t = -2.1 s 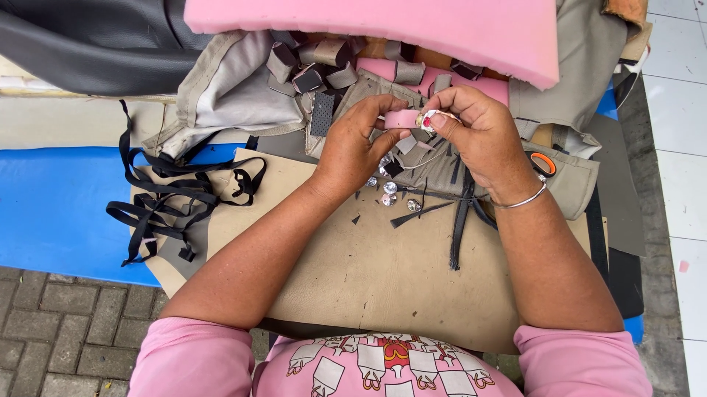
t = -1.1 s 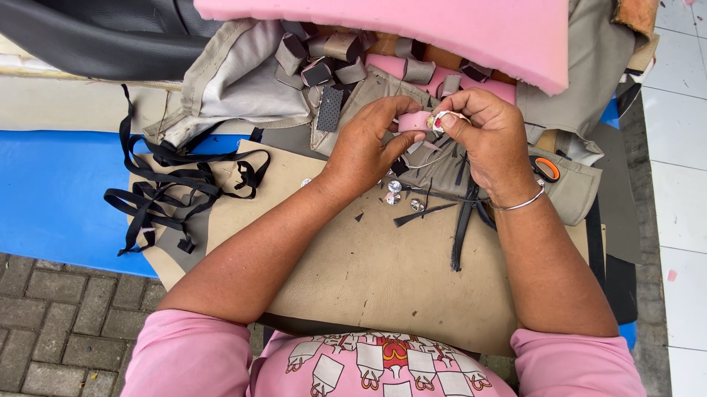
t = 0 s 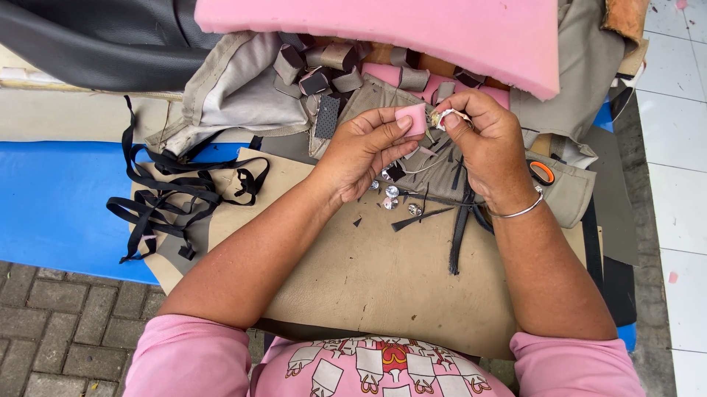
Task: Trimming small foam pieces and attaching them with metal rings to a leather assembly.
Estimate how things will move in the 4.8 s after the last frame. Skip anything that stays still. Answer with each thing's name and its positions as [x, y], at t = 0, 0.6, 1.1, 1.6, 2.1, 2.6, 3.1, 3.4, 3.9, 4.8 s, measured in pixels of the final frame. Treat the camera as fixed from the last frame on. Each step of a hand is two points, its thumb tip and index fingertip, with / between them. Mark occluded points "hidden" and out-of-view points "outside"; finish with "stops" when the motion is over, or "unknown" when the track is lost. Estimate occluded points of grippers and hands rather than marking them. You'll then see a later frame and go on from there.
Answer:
small pink foam piece: [411, 119] [410, 122] [402, 111] [399, 108] [403, 110] [405, 112] [408, 120] [403, 117] stops
small glue tube: [443, 119] [436, 123] [460, 109] [436, 116] [437, 118] [437, 120] [436, 126] [454, 110] [443, 112] [439, 111]
left hand: [409, 119]/[413, 113] [407, 120]/[412, 113] [398, 118]/[399, 107] [396, 114]/[399, 106] [398, 115]/[405, 108] [399, 118]/[406, 112] [401, 125]/[406, 120] [400, 125]/[409, 101] stops
right hand: [445, 111]/[439, 105] [431, 118]/[431, 113] [464, 106]/[455, 94] [439, 115]/[450, 93] [438, 115]/[443, 99] [437, 114]/[437, 105] [433, 121]/[436, 109] [459, 100]/[444, 87] [443, 108]/[438, 100] [439, 105]/[436, 108]

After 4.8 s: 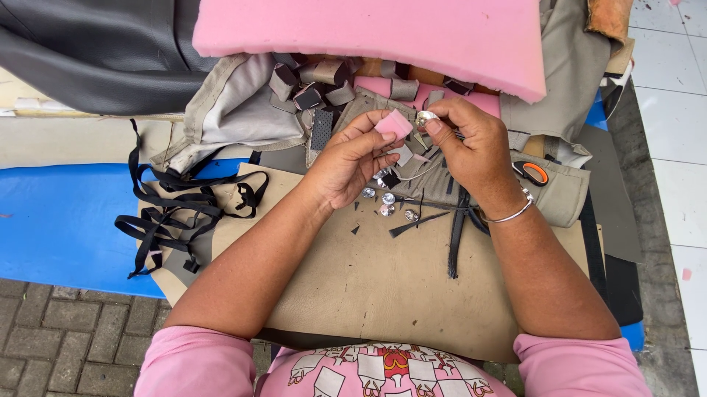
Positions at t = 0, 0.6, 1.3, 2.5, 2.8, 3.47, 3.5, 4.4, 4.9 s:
small pink foam piece: [393, 126] [398, 133] [392, 131] [394, 131] [396, 132] [397, 133] [397, 133] [367, 147] [367, 147]
small glue tube: [428, 120] [422, 123] [435, 111] [433, 124] [431, 127] [431, 133] [432, 133] [428, 129] [411, 133]
left hand: [391, 136]/[397, 117] [398, 142]/[401, 122] [390, 142]/[397, 118] [398, 142]/[395, 120] [396, 142]/[394, 120] [398, 141]/[398, 120] [397, 141]/[398, 120] [371, 151]/[382, 128] [414, 156]/[404, 143]
right hand: [427, 115]/[424, 118] [421, 121]/[424, 120] [441, 113]/[436, 109] [434, 128]/[424, 138] [434, 130]/[426, 143] [433, 131]/[421, 140] [433, 130]/[420, 139] [428, 117]/[436, 93] [416, 121]/[422, 91]

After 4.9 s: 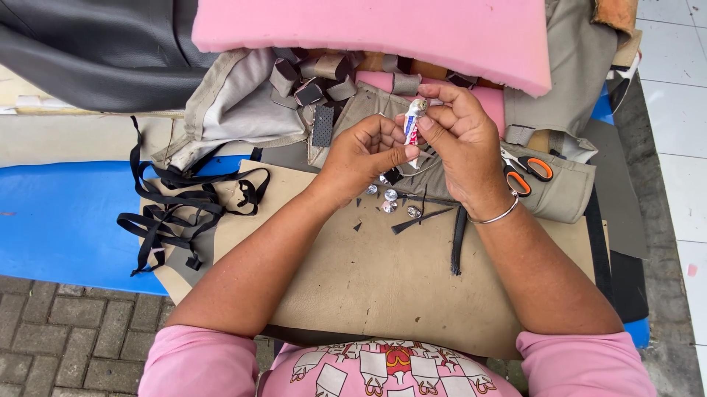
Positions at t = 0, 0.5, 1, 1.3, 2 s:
small glue tube: [412, 128] [411, 122] [408, 134] [401, 135] [397, 141]
left hand: [415, 151]/[405, 138] [412, 147]/[400, 144] [406, 132]/[394, 103] [409, 133]/[403, 121] [399, 136]/[396, 136]
right hand: [418, 116]/[424, 85] [427, 114]/[445, 80] [418, 119]/[422, 100] [409, 127]/[408, 106] [404, 137]/[407, 127]

